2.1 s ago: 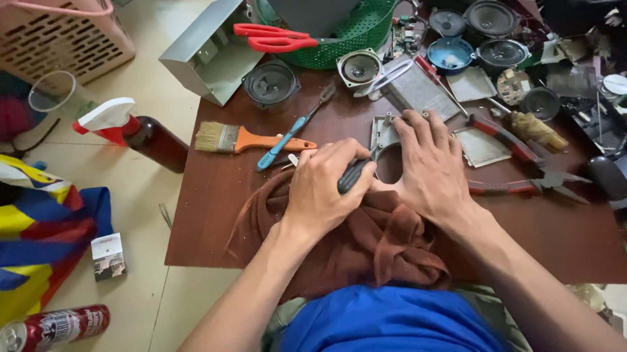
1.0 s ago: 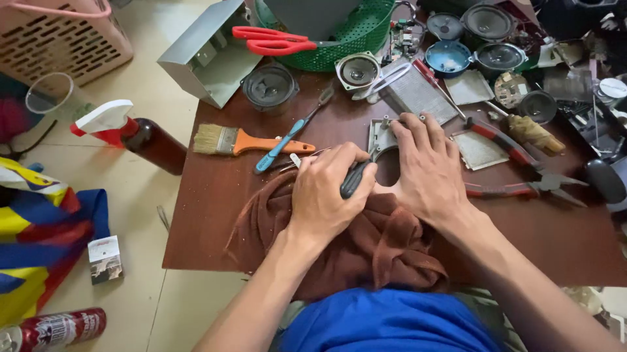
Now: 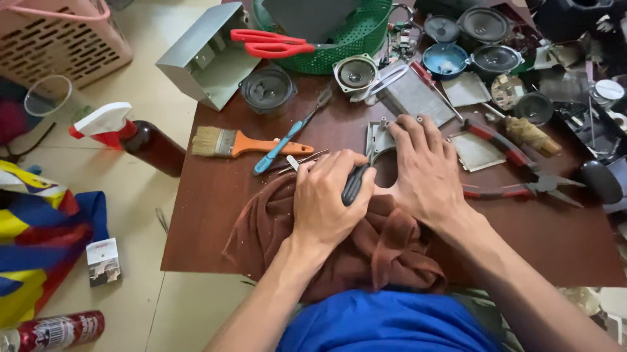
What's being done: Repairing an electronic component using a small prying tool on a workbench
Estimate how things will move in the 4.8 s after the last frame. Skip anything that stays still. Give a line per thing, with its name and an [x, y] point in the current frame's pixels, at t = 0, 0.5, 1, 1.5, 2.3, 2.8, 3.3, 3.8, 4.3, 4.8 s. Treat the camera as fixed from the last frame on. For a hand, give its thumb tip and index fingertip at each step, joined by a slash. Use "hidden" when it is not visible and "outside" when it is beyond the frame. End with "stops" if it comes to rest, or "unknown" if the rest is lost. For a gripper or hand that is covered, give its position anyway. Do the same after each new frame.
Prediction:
black-handled prying tool: [357, 181] [360, 172] [356, 170] [332, 164] [347, 188] [379, 211] [406, 212] [417, 210] [425, 216] [414, 216]
gray plastic speaker faceplate: [389, 152] [387, 152] [389, 149] [401, 145] [399, 150] [416, 141] [418, 138] [420, 136] [423, 136] [413, 137]
left hand: [375, 175]/[366, 166] [375, 165]/[365, 157] [376, 160]/[366, 157] [349, 143]/[342, 144] [366, 169]/[359, 164] [404, 195]/[392, 194] [427, 203]/[417, 195] [433, 193]/[428, 190] [440, 196]/[435, 193] [428, 197]/[423, 194]
right hand: [367, 198]/[393, 129] [367, 193]/[392, 129] [368, 176]/[393, 125] [377, 179]/[433, 124] [426, 186]/[390, 123] [399, 197]/[443, 130] [426, 194]/[427, 155] [435, 183]/[427, 153] [435, 177]/[423, 152] [426, 175]/[418, 152]

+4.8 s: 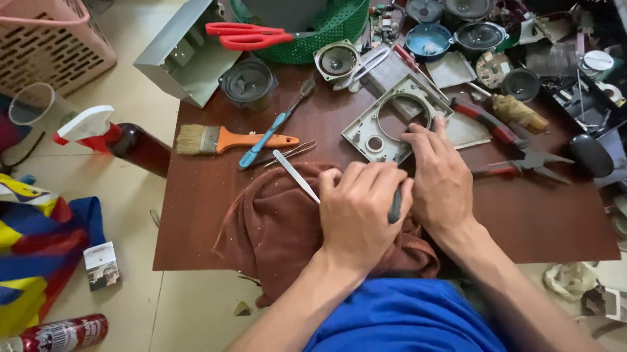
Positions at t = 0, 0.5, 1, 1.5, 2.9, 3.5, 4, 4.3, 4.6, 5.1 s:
black-handled prying tool: [397, 202] [402, 197] [399, 200] [397, 203] [402, 190] [407, 191] [412, 190] [410, 194] [410, 191] [413, 198]
left hand: [409, 182]/[405, 179] [411, 173]/[407, 169] [406, 178]/[406, 173] [408, 178]/[406, 177] [408, 167]/[406, 166] [410, 170]/[406, 167] [410, 164]/[405, 168] [406, 166]/[402, 171] stops

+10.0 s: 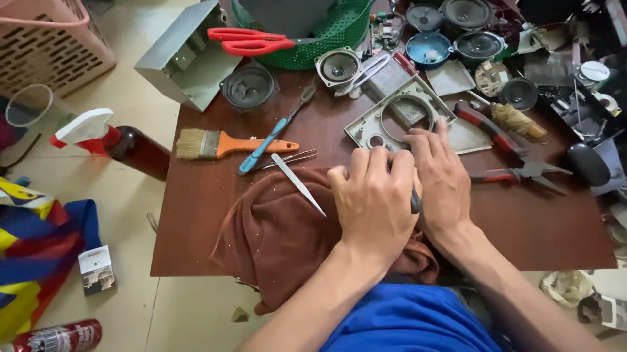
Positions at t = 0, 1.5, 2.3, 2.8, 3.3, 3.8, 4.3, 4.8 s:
black-handled prying tool: [415, 199] [414, 206] [413, 201] [408, 197] [390, 200] [384, 197] [388, 198] [378, 195]
left hand: [402, 171]/[398, 173] [407, 175]/[402, 175] [410, 176]/[404, 176] [412, 176]/[405, 175] [404, 182]/[397, 180] [399, 187]/[395, 184] [401, 179]/[396, 181] [393, 185]/[389, 181]
right hand: [408, 164]/[405, 141] [409, 162]/[406, 139] [409, 164]/[404, 140] [401, 165]/[404, 141] [402, 170]/[404, 141] [407, 178]/[403, 144] [407, 175]/[403, 141] [401, 183]/[403, 143]

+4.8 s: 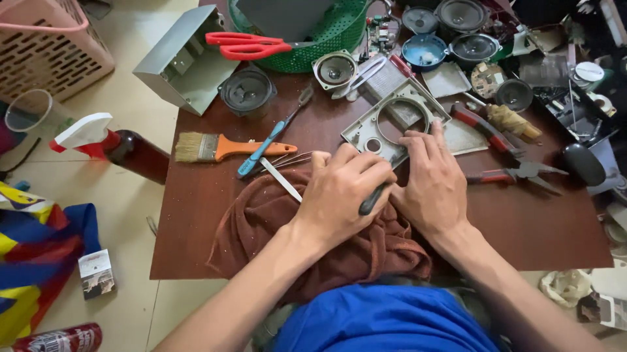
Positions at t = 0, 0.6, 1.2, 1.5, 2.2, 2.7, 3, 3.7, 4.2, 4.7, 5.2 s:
black-handled prying tool: [374, 198] [379, 199] [364, 215] [304, 187] [287, 177] [292, 165] [295, 155] stops
gray plastic speaker faceplate: [396, 123] [396, 124] [394, 126] [391, 127] [427, 106] [430, 113] [439, 112] [428, 114] [433, 107] [436, 102] [427, 107]
blue toothbrush: [277, 130] [277, 130] [277, 130] [277, 130] [275, 128] [317, 148] [345, 143] [363, 135] [345, 132] [365, 138] [360, 138]
left hand: [390, 188]/[386, 183] [391, 190]/[391, 182] [387, 202]/[382, 199] [333, 173]/[324, 167] [283, 146]/[267, 132] [315, 166]/[321, 140] [341, 167]/[340, 156] [350, 171]/[362, 141] [334, 160]/[340, 137] [337, 170]/[360, 143] [341, 170]/[355, 146]
right hand: [398, 185]/[400, 145] [401, 182]/[400, 144] [379, 190]/[399, 140] [412, 129]/[437, 96] [461, 108]/[456, 109] [445, 128]/[448, 122] [445, 128]/[433, 124] [433, 126]/[434, 125] [443, 116]/[444, 121] [448, 119]/[452, 123] [435, 122]/[436, 128]

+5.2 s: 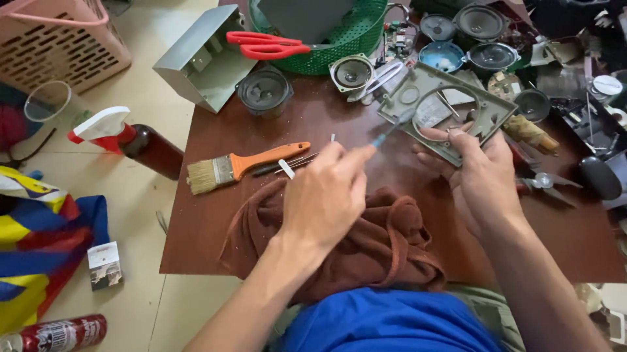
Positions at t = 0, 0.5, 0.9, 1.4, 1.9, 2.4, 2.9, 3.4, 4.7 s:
gray plastic speaker faceplate: [446, 113] [459, 112] [454, 118] [447, 132] [438, 135] [411, 119] [430, 122] [435, 128] [446, 121]
blue toothbrush: [378, 141] [365, 133] [372, 155] [397, 157] [383, 154] [374, 155] [378, 159] [375, 160] [293, 117]
left hand: [357, 172]/[371, 149] [350, 161]/[361, 143] [353, 178]/[369, 161] [394, 177]/[406, 169] [385, 179]/[392, 171] [377, 185]/[377, 160] [380, 192]/[381, 163] [372, 184]/[374, 164] [302, 157]/[296, 125]
right hand: [454, 128]/[455, 134] [458, 128]/[460, 131] [453, 134]/[456, 135] [434, 157]/[443, 153] [423, 165]/[425, 159] [414, 164]/[426, 155] [422, 156]/[413, 146] [433, 154]/[438, 150] [476, 130]/[474, 127]

